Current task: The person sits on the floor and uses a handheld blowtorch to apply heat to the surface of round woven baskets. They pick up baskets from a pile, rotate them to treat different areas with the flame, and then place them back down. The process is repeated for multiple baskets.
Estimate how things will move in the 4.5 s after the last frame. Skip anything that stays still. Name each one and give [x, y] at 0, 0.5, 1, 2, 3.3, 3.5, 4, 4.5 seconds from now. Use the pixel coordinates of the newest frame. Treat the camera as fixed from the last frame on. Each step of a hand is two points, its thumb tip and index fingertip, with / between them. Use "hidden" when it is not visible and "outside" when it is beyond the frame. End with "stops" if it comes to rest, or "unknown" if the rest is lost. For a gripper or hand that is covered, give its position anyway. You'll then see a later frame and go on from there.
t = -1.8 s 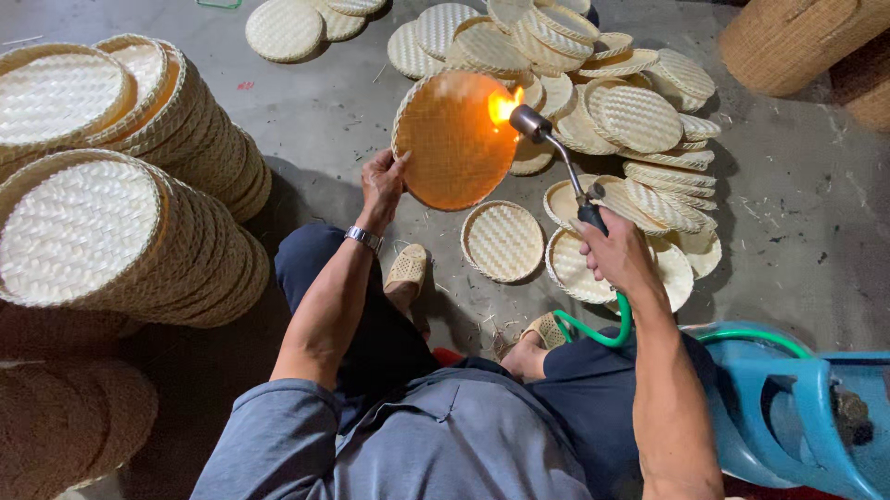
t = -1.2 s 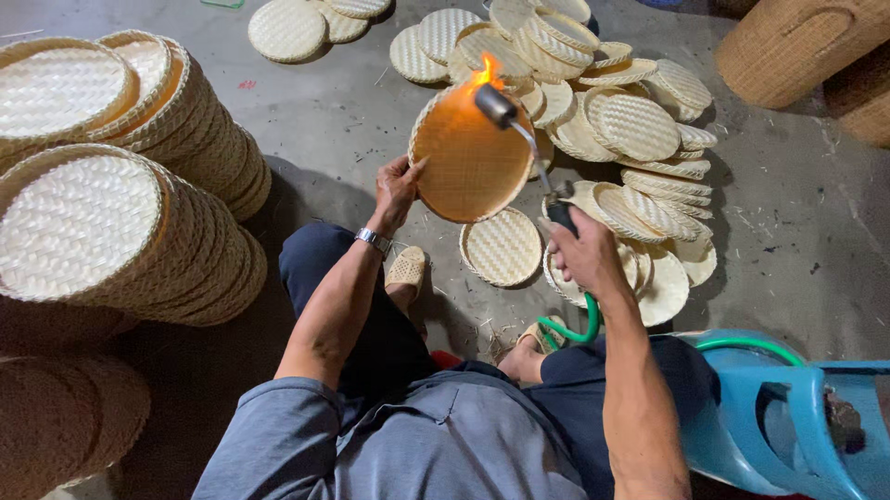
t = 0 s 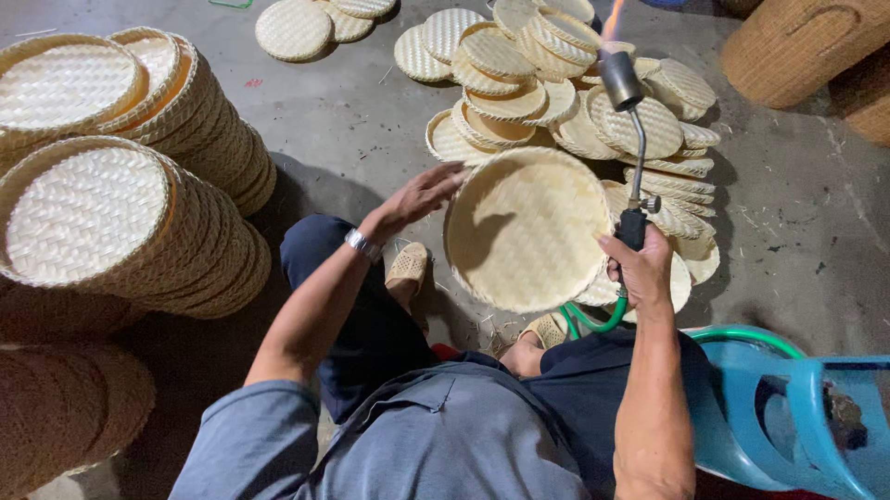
round woven basket: [530, 229] [507, 174] [435, 101] [441, 109] [452, 120] [455, 127] [464, 149] [470, 138]
blowtorch with green hose: [640, 160] [549, 205] [510, 231] [555, 188] [572, 201] [578, 194] [584, 191] [573, 209]
left hand: [457, 181]/[460, 167] [446, 177]/[448, 176] [396, 157]/[392, 151] [400, 161]/[396, 154] [389, 136]/[391, 127] [390, 133]/[391, 125] [412, 135]/[409, 126] [422, 128]/[421, 107]
right hand: [600, 237]/[617, 233] [575, 262]/[575, 276] [541, 280]/[548, 282] [567, 252]/[572, 263] [592, 251]/[593, 273] [592, 248]/[594, 271] [590, 244]/[590, 265] [577, 261]/[580, 277]

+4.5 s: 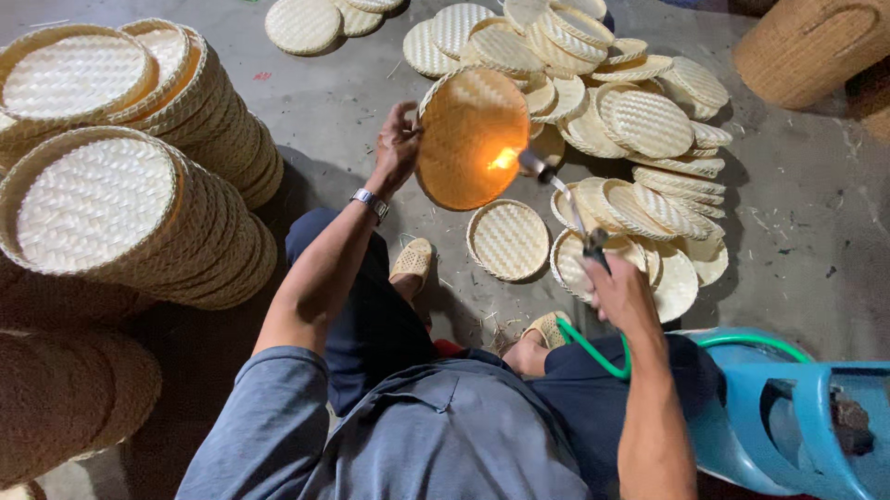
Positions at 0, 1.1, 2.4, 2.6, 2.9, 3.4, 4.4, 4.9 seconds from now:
round woven basket: [471, 137] [464, 192] [469, 144] [472, 143] [469, 136] [462, 128] [464, 129] [456, 110]
blowtorch with green hose: [574, 208] [617, 210] [557, 179] [549, 173] [572, 190] [501, 195] [562, 154] [574, 200]
left hand: [423, 128]/[422, 107] [448, 188]/[439, 188] [410, 147]/[420, 148] [411, 146]/[420, 149] [405, 144]/[414, 145] [403, 146]/[412, 144] [398, 140]/[406, 138] [388, 138]/[397, 132]
right hand: [579, 260]/[581, 276] [610, 266]/[606, 288] [560, 243]/[558, 259] [559, 239]/[557, 258] [569, 247]/[567, 267] [520, 255]/[524, 273] [585, 211]/[591, 234] [598, 254]/[604, 279]

